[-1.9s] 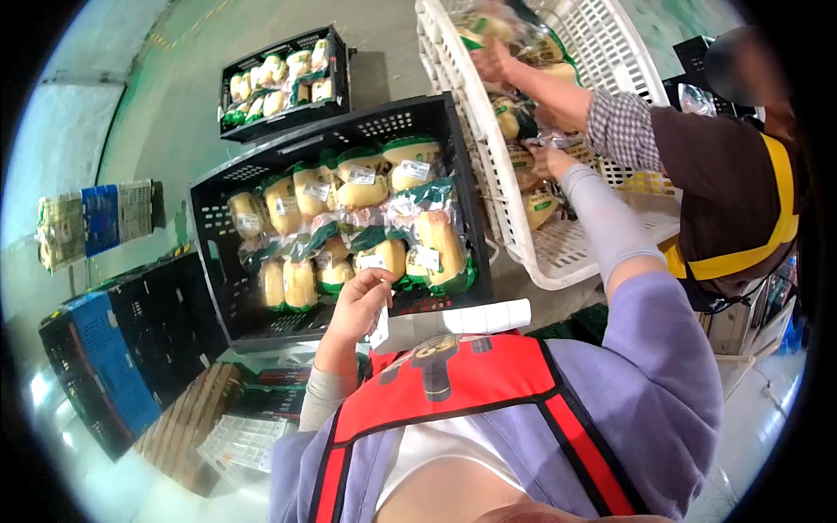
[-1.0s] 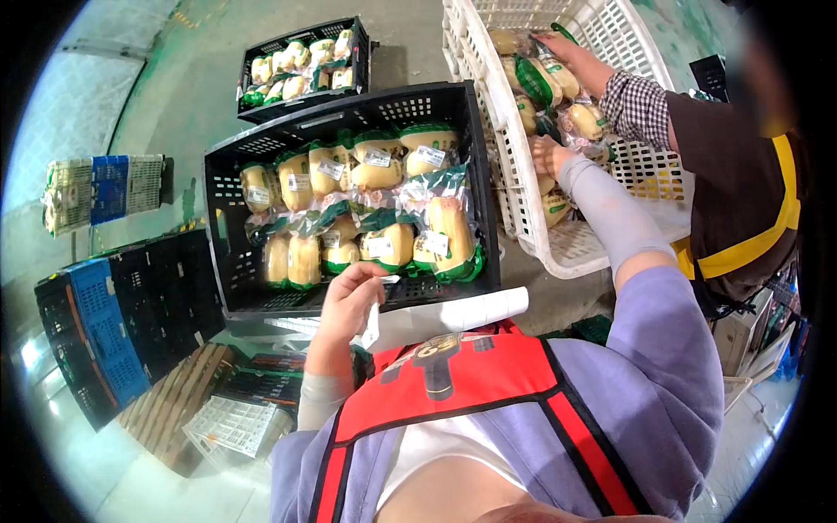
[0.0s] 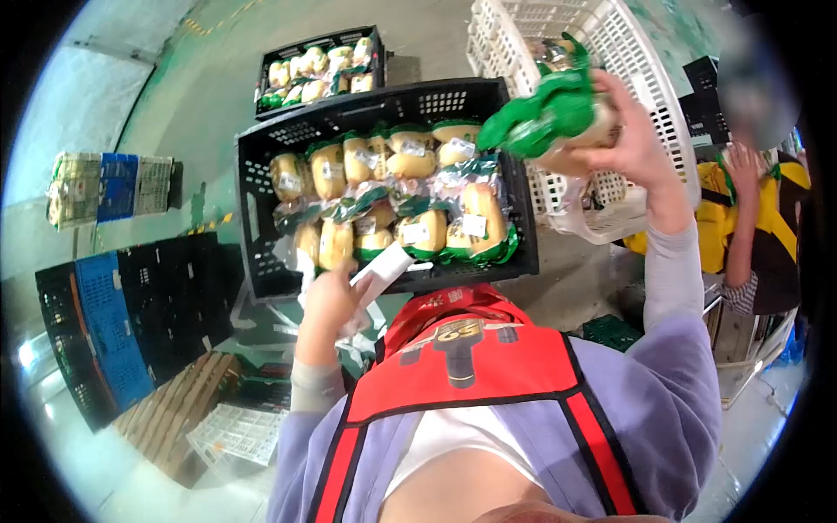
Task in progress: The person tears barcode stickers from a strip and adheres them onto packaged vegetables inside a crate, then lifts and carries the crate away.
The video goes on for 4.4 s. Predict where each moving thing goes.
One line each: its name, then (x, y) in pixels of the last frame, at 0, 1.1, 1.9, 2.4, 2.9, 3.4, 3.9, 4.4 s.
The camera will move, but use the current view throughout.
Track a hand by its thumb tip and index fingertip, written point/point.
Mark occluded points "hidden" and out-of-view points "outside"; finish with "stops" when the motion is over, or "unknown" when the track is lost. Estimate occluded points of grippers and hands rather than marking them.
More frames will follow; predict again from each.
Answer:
white barcode sticker strip: (366, 288) (395, 263) (404, 272) (370, 295) (317, 403) (361, 369) (400, 314) (405, 310)
green-trimmed lotus root pack, two long pieces: (556, 124) (449, 234) stops
green-trimmed lotus root pack, one long piece: hidden (583, 177) (580, 168) (613, 117) (445, 123) (472, 149) stops
left hand: (371, 281)/(352, 270) (437, 231)/(427, 232) (439, 246)/(416, 246) (366, 295)/(361, 280) (308, 417)/(312, 423) (375, 343)/(371, 346) (419, 280)/(421, 277) (419, 272)/(420, 268)
right hand: (577, 153)/(577, 84) (601, 164)/(608, 164) (598, 155)/(592, 155) (692, 125)/(669, 103) (466, 124)/(457, 116) (475, 211)/(471, 191) (613, 113)/(617, 118) (620, 108)/(612, 118)

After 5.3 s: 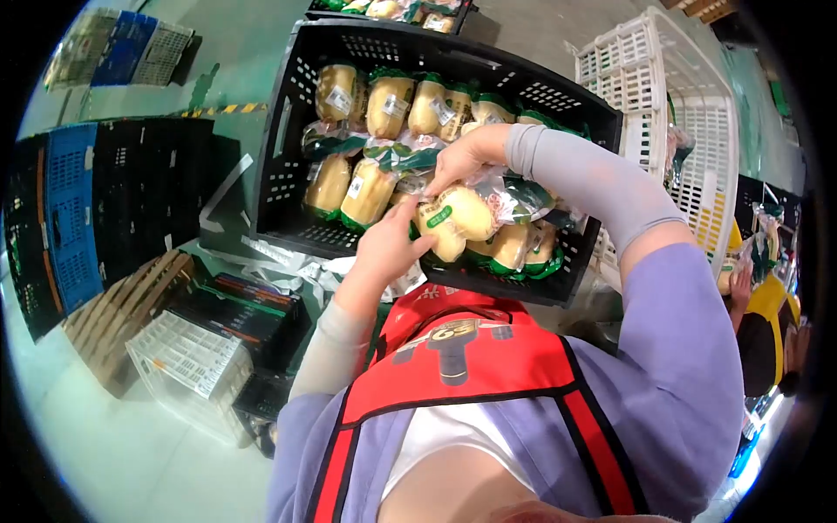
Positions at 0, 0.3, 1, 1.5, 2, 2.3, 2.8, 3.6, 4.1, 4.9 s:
white barcode sticker strip: (403, 278) (403, 263) (397, 270) (383, 287) (356, 295) (378, 284) (389, 283) (395, 292) (352, 300) (305, 241)
green-trimmed lotus root pack, wide: hidden hidden (660, 145) (664, 152) (531, 182) (414, 204) (429, 205) (424, 203) (408, 215) (408, 215)
green-trimmed lotus root pack, two tapered pieces: hidden hidden hidden hidden hidden hidden (653, 196) (655, 189) (629, 209) (355, 194)
left hand: (427, 238)/(410, 197) (443, 225)/(416, 218) (438, 226)/(407, 226) (408, 246)/(383, 230) (369, 258)/(346, 227) (402, 239)/(382, 198) (412, 242)/(398, 213) (413, 251)/(399, 225) (361, 267)/(346, 237) (329, 194)/(315, 188)
right hand: (429, 195)/(448, 195) (431, 191)/(440, 177) (656, 146)/(644, 149) (652, 149)/(650, 145) (551, 218)/(537, 203) (408, 225)/(430, 230) (688, 190)/(682, 197) (658, 208)/(661, 207) (666, 234)/(647, 185) (346, 108)/(350, 108)

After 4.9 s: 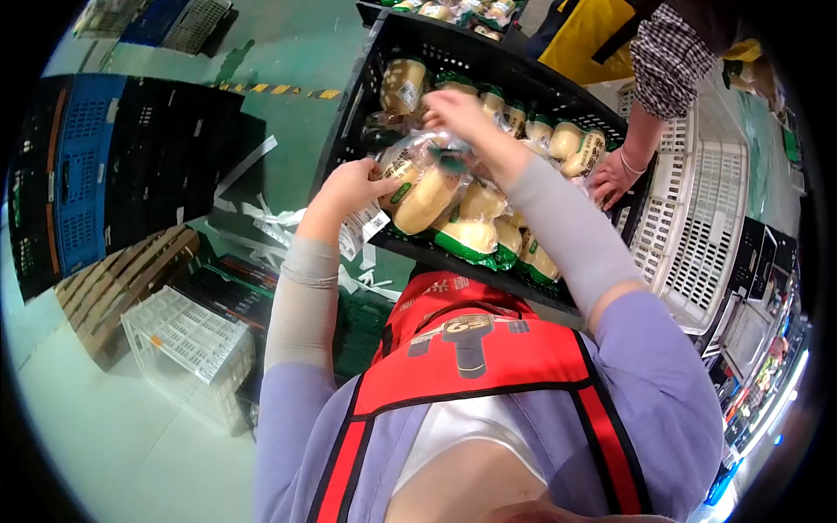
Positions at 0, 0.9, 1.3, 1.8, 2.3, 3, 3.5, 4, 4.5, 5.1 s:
white barcode sticker strip: (361, 229) (359, 224) (337, 219) (343, 230) (457, 285) (497, 318) (494, 310) (496, 297) (508, 279) (471, 272)
green-trimmed lotus root pack, wide: (472, 220) (476, 212) (453, 205) (463, 211) (458, 205) stops
green-trimmed lotus root pack, two tapered pieces: (416, 190) (401, 174) (377, 175) (383, 176) (377, 174) stops
white barcode sticker: hidden hidden hidden hidden (462, 284) (538, 261) (543, 247) stops
white barcode sticker: hidden hidden hidden hidden hidden hidden hidden (510, 266) (522, 219) (510, 215)
left hand: (397, 185)/(377, 177) (397, 186)/(378, 180) (376, 194)/(347, 184) (377, 194)/(355, 185) (447, 231)/(445, 245) (502, 320)/(489, 303) (495, 304)/(493, 297) (488, 308)/(471, 303) (502, 269)/(502, 259) (472, 240)/(471, 232)
right hand: (430, 103)/(428, 104) (473, 231)/(510, 194) (463, 216)/(490, 187) (484, 231)/(498, 209) (478, 286)/(479, 260) (557, 271)/(556, 267) (548, 255)/(559, 243) (520, 267)/(519, 263) (528, 220)/(531, 213) (514, 214)/(525, 203)

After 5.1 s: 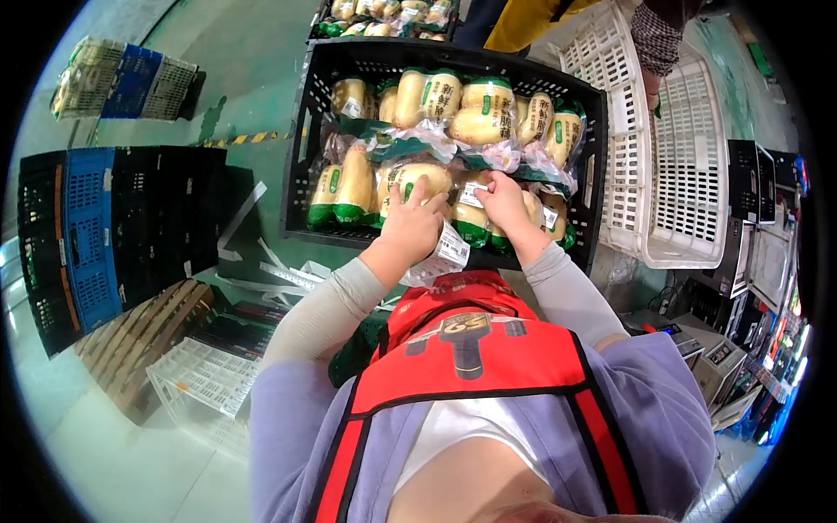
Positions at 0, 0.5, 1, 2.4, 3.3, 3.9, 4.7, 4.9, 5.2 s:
white barcode sticker strip: (442, 255) (423, 245) (399, 256) (396, 270) (369, 281) (383, 243) (413, 253) (410, 254) (439, 229)
white barcode sticker: hidden (428, 236) (400, 241) (422, 188) stops
left hand: (434, 224)/(434, 217) (407, 236)/(410, 224) (388, 253)/(383, 233) (382, 258)/(383, 254) (354, 278)/(350, 272) (369, 225)/(371, 213) (411, 219)/(404, 218) (407, 219)/(402, 215) (420, 201)/(422, 199)
right hand: (476, 192)/(485, 179) (477, 203)/(490, 198) (417, 254)/(414, 239) (438, 180)/(444, 170) (343, 180)/(348, 168) (426, 223)/(434, 184) (528, 238)/(529, 204) (534, 247)/(531, 214) (521, 229)/(518, 202)

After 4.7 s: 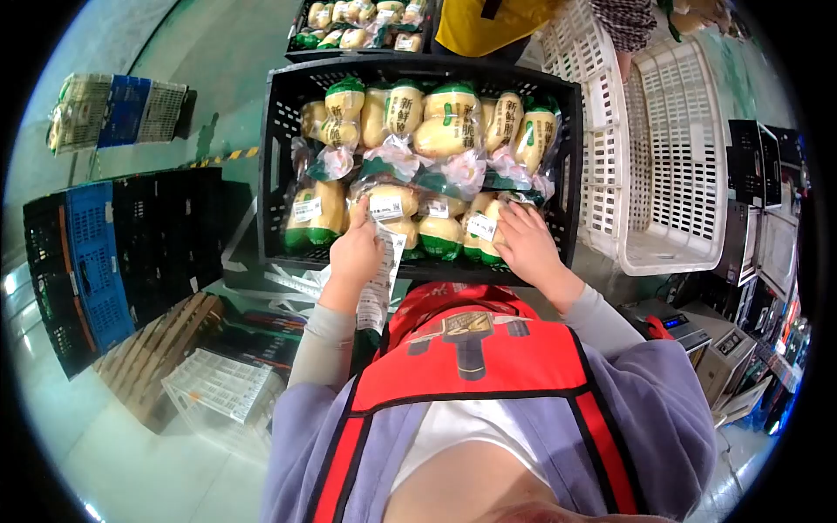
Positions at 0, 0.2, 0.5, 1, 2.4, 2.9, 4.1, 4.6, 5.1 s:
white barcode sticker strip: (381, 272) (378, 273) (396, 253) (425, 253) (366, 232) (363, 237) (374, 223) (410, 227) (405, 224)
white barcode sticker: hidden hidden hidden (412, 215) (328, 117) (321, 125) (323, 131) stops
white barcode sticker: hidden hidden hidden hidden hidden hidden (356, 192) (392, 102) (377, 112)
left hand: (376, 240)/(370, 239) (373, 239)/(368, 236) (374, 227)/(378, 225) (414, 229)/(415, 223) (337, 209)/(346, 214) (337, 218)/(349, 214) (354, 198)/(347, 190) (408, 212)/(405, 212) (396, 212)/(394, 201)
right hand: (497, 250)/(496, 216) (503, 259)/(497, 226) (481, 246)/(479, 218) (432, 203)/(427, 196) (325, 116)/(325, 105) (330, 125)/(329, 120) (366, 186)/(364, 174) (387, 96)/(382, 94) (377, 110)/(364, 105)

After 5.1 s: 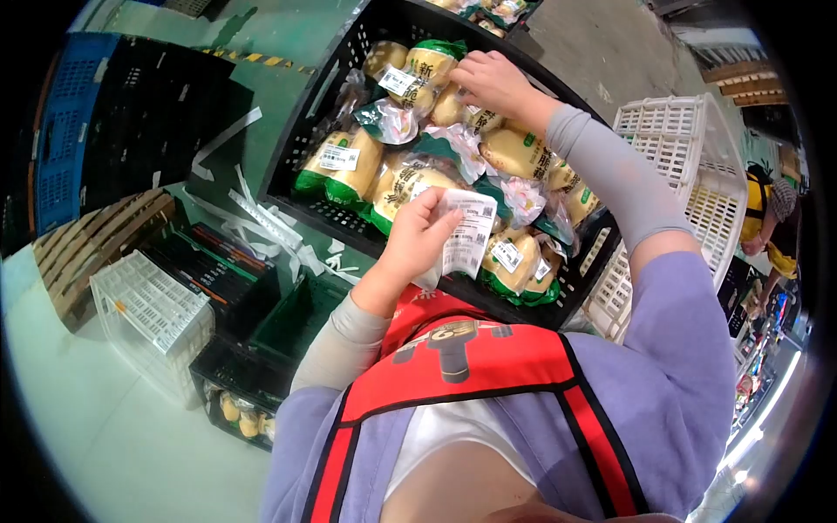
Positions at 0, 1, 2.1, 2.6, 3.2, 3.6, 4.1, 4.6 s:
white barcode sticker strip: (464, 234) (498, 251) (535, 252) (520, 237) (511, 273) (506, 273) (522, 264) (544, 274)
white barcode sticker: hidden (541, 148) (522, 144) stops
white barcode sticker: hidden hidden hidden hidden (538, 246) (540, 250) (549, 234) (591, 241)
left hand: (461, 217)/(462, 204) (497, 254)/(498, 250) (524, 262)/(518, 255) (515, 245)/(513, 240) (522, 224)/(520, 208) (528, 230)/(526, 223) (546, 245)/(541, 238) (579, 267)/(574, 239)
right hand: (468, 92)/(459, 80) (538, 129)/(537, 125) (616, 209)/(615, 203) (584, 197)/(588, 192) (553, 252)/(552, 237) (576, 251)/(577, 224) (563, 240)/(561, 234) (614, 223)/(610, 218)

